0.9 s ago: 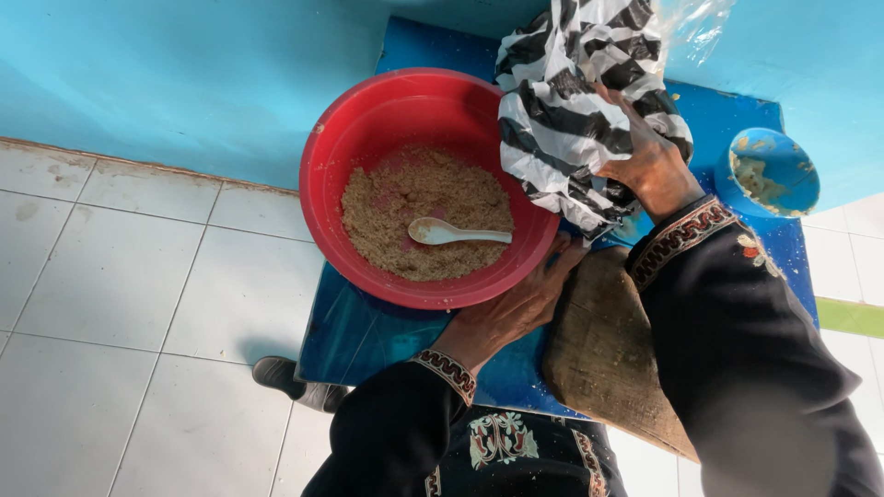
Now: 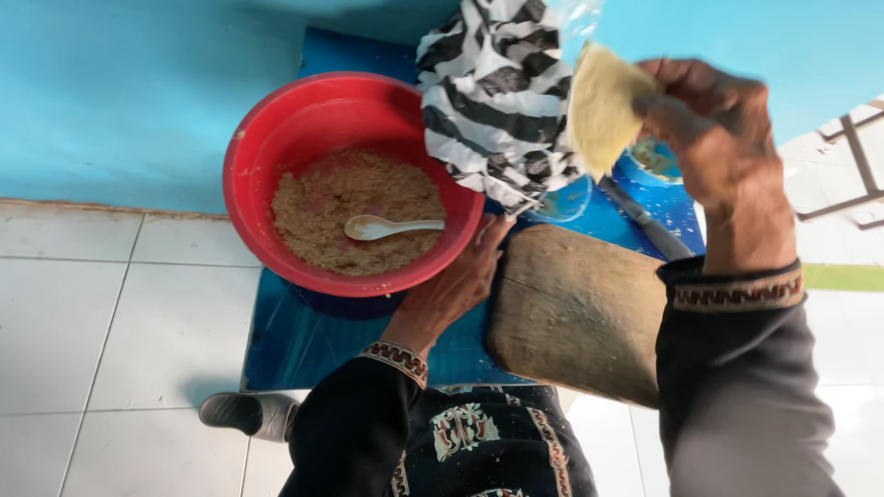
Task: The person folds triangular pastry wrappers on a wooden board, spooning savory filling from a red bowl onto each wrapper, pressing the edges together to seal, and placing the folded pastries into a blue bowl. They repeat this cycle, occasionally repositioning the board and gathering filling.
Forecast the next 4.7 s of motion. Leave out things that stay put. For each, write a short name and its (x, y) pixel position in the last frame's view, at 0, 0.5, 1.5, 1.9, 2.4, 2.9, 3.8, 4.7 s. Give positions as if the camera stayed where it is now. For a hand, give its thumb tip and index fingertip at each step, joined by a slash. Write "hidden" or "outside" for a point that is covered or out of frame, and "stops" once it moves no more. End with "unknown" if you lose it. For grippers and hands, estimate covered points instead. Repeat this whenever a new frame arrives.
stack of pastry wrappers: (605, 108) (484, 327) (411, 338) (408, 340) (417, 351) stops
single pastry wrapper: hidden hidden hidden hidden (404, 324) (549, 336) (582, 343) (582, 343)
black and white striped plastic bag: (497, 104) (497, 104) (497, 104) (497, 104) (497, 104) (497, 104) (497, 104) (468, 85)
left hand: (499, 256)/(507, 217) (504, 374)/(482, 299) (404, 367)/(389, 342) (407, 362)/(390, 334) (406, 342)/(385, 315) (417, 367)/(396, 337) (554, 334)/(559, 301) (547, 345)/(524, 290)
right hand: (648, 108)/(637, 82) (530, 326)/(514, 298) (443, 360)/(434, 343) (431, 349)/(429, 336) (423, 339)/(419, 318) (562, 354)/(567, 338) (629, 302)/(637, 277) (525, 131)/(512, 106)

